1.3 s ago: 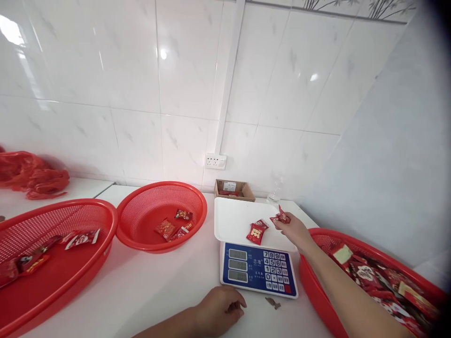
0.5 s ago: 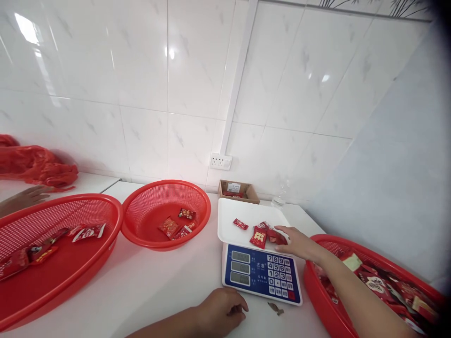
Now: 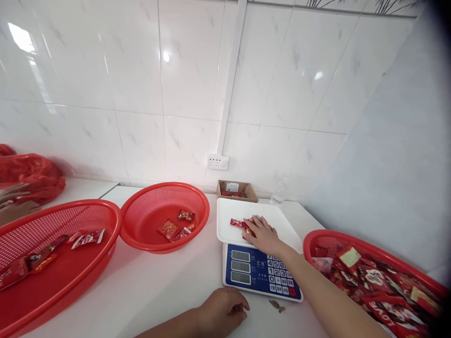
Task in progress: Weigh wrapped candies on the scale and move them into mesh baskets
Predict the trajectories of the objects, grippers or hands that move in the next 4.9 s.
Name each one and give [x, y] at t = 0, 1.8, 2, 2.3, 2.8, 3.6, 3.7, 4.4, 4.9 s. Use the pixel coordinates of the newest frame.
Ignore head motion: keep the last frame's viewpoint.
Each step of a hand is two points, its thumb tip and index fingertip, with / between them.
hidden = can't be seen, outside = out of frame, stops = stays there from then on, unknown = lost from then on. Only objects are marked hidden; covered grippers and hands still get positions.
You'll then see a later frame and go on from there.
red candy with cartoon face: hidden hidden hidden hidden [327, 241] [262, 246] [260, 251] [240, 288] [241, 292]
pink and red wrapped candy: hidden hidden hidden [328, 261] [340, 268] [268, 272] [268, 279] [265, 331] [266, 331]
left hand: [242, 315]/[249, 312] [244, 314]/[250, 311] [244, 315]/[250, 312] [243, 314]/[250, 312] [242, 314]/[250, 312] [244, 317]/[251, 314] [248, 314]/[250, 314] [240, 282]/[237, 284] [248, 294]/[244, 303]

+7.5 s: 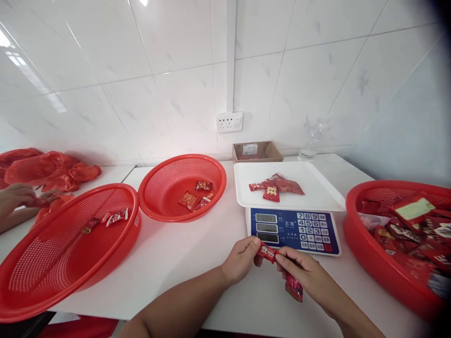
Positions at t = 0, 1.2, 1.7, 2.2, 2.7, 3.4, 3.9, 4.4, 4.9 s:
red candy with cartoon face: [267, 253] [265, 251] [263, 245] [260, 242] [267, 247] [272, 256] stops
pink and red wrapped candy: [294, 287] [294, 290] [284, 262] [279, 250] [337, 249] hidden hidden hidden hidden
left hand: [259, 236]/[261, 258] [275, 256]/[270, 264] [266, 243]/[265, 254] [265, 242]/[267, 250] [273, 248]/[271, 255] [281, 260]/[276, 253] [285, 264]/[278, 259] [284, 263]/[279, 252] [283, 259]/[277, 247]
right hand: [274, 253]/[276, 268] [274, 255]/[276, 269] [287, 253]/[281, 244] [283, 253]/[278, 238] [352, 249]/[349, 255] outside outside/[442, 264] outside [447, 230]/[443, 223]

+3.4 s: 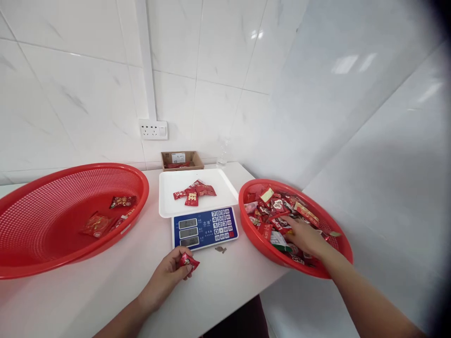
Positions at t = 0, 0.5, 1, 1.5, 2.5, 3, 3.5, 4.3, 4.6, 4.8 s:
red candy with white face print: hidden hidden hidden [277, 208] [203, 266] [203, 267] [200, 256] [195, 266] stops
left hand: [195, 264]/[193, 259] [198, 266]/[194, 263] [197, 266]/[196, 256] [196, 263]/[195, 252] [192, 265]/[188, 269] [189, 261]/[186, 266] [189, 259]/[193, 249] [188, 258]/[193, 241] [188, 259]/[191, 239] [188, 258]/[190, 237]
right hand: [288, 233]/[280, 218] [283, 236]/[275, 228] [285, 223]/[281, 219] [274, 208]/[274, 204] [200, 269]/[199, 263] [202, 258]/[204, 268] [202, 257]/[200, 255] [196, 266]/[198, 254] stops

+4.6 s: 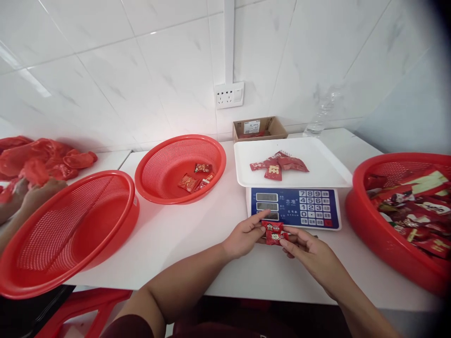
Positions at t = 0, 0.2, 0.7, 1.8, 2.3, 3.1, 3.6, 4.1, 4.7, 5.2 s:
red candy with cartoon face: [273, 227] [272, 227] [282, 220] [337, 188] [333, 187] [310, 171] [308, 172] [307, 171] [316, 174] [318, 173]
red candy with white face print: [276, 238] [275, 238] [282, 228] hidden hidden [305, 184] [304, 185] [307, 184] [311, 186] [312, 187]
left hand: [271, 228]/[271, 210] [271, 228]/[270, 209] [279, 216]/[280, 217] [324, 190]/[320, 170] [330, 188]/[313, 169] [303, 175]/[302, 184] [310, 174]/[295, 182] [307, 171]/[297, 180] [312, 172]/[308, 184] [322, 178]/[307, 186]
right hand: [279, 238]/[276, 228] [279, 238]/[277, 228] [288, 228]/[286, 218] unknown

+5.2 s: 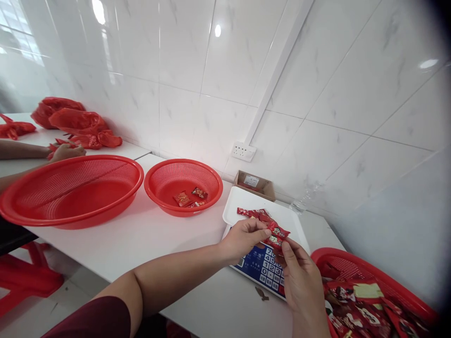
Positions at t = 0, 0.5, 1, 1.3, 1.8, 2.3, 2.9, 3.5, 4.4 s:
red candy with cartoon face: [279, 231] [280, 236] [281, 238] [282, 239] [282, 239] [284, 242] [286, 243] [283, 245] [282, 244]
red candy with white face print: [274, 241] [277, 247] [277, 248] [278, 250] [278, 249] [278, 251] [280, 252] [277, 254] [278, 256]
left hand: [276, 231]/[269, 236] [280, 239]/[268, 241] [282, 239]/[269, 243] [280, 238]/[269, 245] [279, 238]/[271, 245] [278, 237]/[269, 243] [282, 241]/[270, 246] [279, 240]/[269, 245] [282, 247]/[270, 248]
right hand: [284, 241]/[280, 237] [285, 242]/[284, 241] [286, 243]/[280, 241] [287, 244]/[283, 244] [288, 247]/[283, 246] [287, 250]/[286, 250] [289, 252]/[287, 250] [285, 253]/[284, 253] [286, 253]/[282, 249]

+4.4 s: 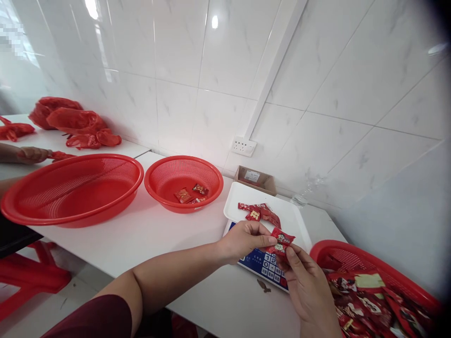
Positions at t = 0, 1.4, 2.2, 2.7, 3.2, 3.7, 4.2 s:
left hand: [282, 240]/[271, 241] [278, 237]/[267, 244] [276, 232]/[266, 238] [275, 233]/[265, 239] [276, 237]/[266, 244] stops
right hand: [286, 246]/[283, 242] [284, 247]/[283, 245] [278, 250]/[276, 250] [277, 251]/[274, 250] [287, 248]/[282, 244] [285, 249]/[283, 247] [286, 249]/[284, 249]

